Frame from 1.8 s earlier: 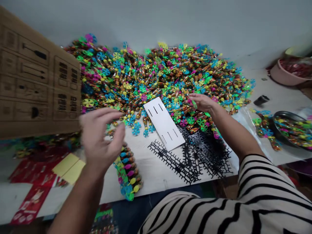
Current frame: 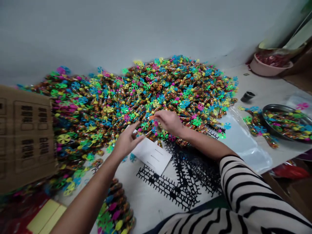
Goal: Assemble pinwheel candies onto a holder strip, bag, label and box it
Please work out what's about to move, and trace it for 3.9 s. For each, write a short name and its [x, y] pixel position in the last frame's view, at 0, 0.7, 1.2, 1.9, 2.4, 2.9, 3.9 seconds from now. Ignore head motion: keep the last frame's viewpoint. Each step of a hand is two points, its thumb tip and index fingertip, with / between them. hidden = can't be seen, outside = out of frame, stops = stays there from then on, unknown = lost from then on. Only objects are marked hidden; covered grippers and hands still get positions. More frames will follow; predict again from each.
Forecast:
holder strip of pinwheel candies: [115, 209] [115, 209] [115, 209] [120, 211] [119, 212] [118, 217] [117, 217]
pink-capped pinwheel candy: [90, 174] [62, 200] [90, 197] [102, 182] [103, 182] [104, 184] hidden
candy with orange pinwheel: [155, 120] [45, 204] hidden hidden hidden hidden hidden
candy with pink pinwheel: hidden hidden [137, 148] [107, 179] [107, 178] [108, 178] hidden
left hand: [144, 136]/[141, 126] [68, 199]/[70, 198] [93, 198]/[92, 191] [102, 187]/[103, 177] [103, 187]/[104, 178] [102, 190]/[104, 177] [112, 150]/[118, 148]

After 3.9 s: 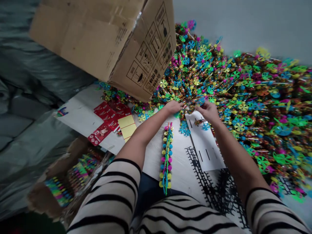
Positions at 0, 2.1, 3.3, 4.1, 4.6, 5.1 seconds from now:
white slotted card: [205, 140] [205, 140] [205, 140] [205, 140] [195, 142] [199, 139]
yellow-capped candy with pink pinwheel: hidden hidden [189, 105] [170, 126] hidden hidden
left hand: [179, 109]/[182, 111] [166, 127]/[169, 125] [165, 127]/[168, 122] [164, 128]/[169, 123] [156, 138]/[158, 131] [157, 143]/[161, 136]
right hand: [194, 107]/[195, 105] [193, 116]/[192, 113] [186, 110]/[185, 108] [170, 128]/[168, 124] [202, 142]/[209, 136] unknown

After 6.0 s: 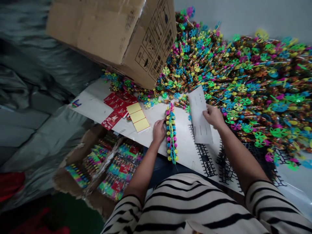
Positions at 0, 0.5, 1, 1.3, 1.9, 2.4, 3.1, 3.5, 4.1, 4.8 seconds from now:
white slotted card: [200, 116] [176, 135] [171, 140] [164, 138] stops
holder strip of pinwheel candies: [171, 134] [177, 136] [175, 140] [173, 137] [174, 142] stops
clear plastic bag: hidden hidden hidden [306, 180] outside [236, 145] [193, 119] [185, 111] [191, 66] [173, 101]
left hand: [162, 125]/[165, 119] [167, 126]/[165, 120] [167, 133]/[160, 124] [173, 132]/[162, 121] [172, 128]/[160, 118] [217, 133]/[219, 126] [194, 101]/[180, 102] [161, 89]/[161, 97] [153, 72]/[154, 73] [162, 114]/[161, 118]
right hand: [203, 113]/[200, 111] [182, 134]/[180, 130] [197, 140]/[192, 137] outside outside [213, 118]/[207, 123] [207, 100]/[204, 102] [206, 97]/[206, 100] [221, 69]/[219, 64] [179, 115]/[175, 109]

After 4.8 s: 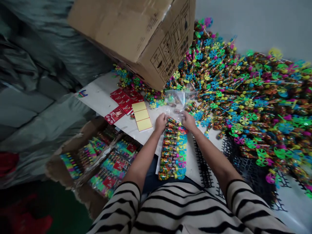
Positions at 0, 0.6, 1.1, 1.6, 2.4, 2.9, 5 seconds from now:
white slotted card: [160, 150] [160, 150] [160, 150] [160, 150] [160, 150] hidden [179, 129]
holder strip of pinwheel candies: [173, 150] [173, 150] [173, 150] [173, 150] [173, 150] [173, 149] [169, 134]
clear plastic bag: [179, 105] [177, 103] [176, 101] [179, 107] [182, 114] [174, 147] [178, 138]
left hand: [167, 116]/[165, 120] [162, 113]/[163, 115] [163, 117]/[163, 116] [165, 120]/[165, 122] [165, 122]/[166, 123] [154, 176]/[157, 175] [185, 161]/[190, 164]
right hand: [183, 119]/[180, 113] [181, 119]/[181, 115] [184, 113]/[183, 111] [190, 124]/[192, 124] [193, 133]/[193, 136] [191, 185]/[194, 189] [173, 161]/[171, 144]

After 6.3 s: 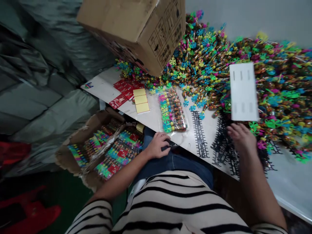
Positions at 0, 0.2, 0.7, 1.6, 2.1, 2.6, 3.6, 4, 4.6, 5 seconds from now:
white slotted card: [244, 92] [221, 96] stops
holder strip of pinwheel candies: [172, 111] [171, 110] [174, 108] [170, 110] [171, 111] [172, 111] [172, 110] [172, 109] [172, 109] [185, 101]
clear plastic bag: [172, 114] [172, 112] [175, 111] [171, 114] [171, 115] [173, 115] [173, 111] [172, 110] [172, 109] [186, 101]
left hand: [170, 148]/[169, 146] [179, 134]/[182, 124] [178, 130]/[179, 120] [164, 147]/[166, 146] [167, 148]/[167, 149] [162, 148]/[161, 146] [164, 137]/[165, 138] [162, 122]/[162, 129] [167, 119]/[162, 125] [152, 102]/[154, 104]
right hand: [234, 126]/[232, 122] [190, 130]/[196, 118] [190, 138]/[196, 125] [170, 145]/[169, 145] [167, 150]/[171, 153] [248, 181]/[248, 175] [191, 134]/[188, 135] [187, 123]/[188, 131] [173, 132]/[171, 121] [196, 113]/[199, 110]

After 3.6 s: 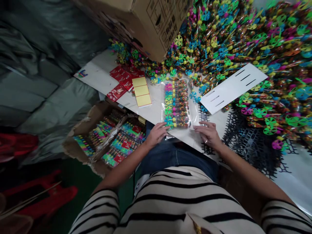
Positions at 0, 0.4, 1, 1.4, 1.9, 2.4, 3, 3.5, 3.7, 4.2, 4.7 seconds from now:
holder strip of pinwheel candies: [176, 104] [176, 103] [176, 103] [193, 95] [169, 121] stops
clear plastic bag: [177, 106] [177, 104] [177, 103] [194, 95] [171, 123] stops
yellow backing strip with red label: [142, 92] [142, 92] [142, 92] [142, 92] [139, 94] [160, 96] [167, 98] [165, 87] [154, 81] [165, 96] [172, 99]
left hand: [167, 135]/[169, 135] [164, 118]/[165, 125] [170, 114]/[165, 121] [153, 96]/[155, 98] [139, 89]/[140, 86] [142, 84]/[144, 82] [168, 90]/[170, 92] [161, 86]/[155, 99] [154, 78]/[147, 76] [174, 95]/[174, 93] [174, 83]/[175, 89]
right hand: [198, 132]/[194, 132] [192, 119]/[193, 127] [177, 128]/[175, 117] [205, 109]/[208, 105] [196, 109]/[199, 102] [174, 85]/[173, 89] [176, 93]/[175, 95] [184, 84]/[177, 82] [184, 79]/[175, 78] [179, 85]/[170, 84] [175, 84]/[174, 86]

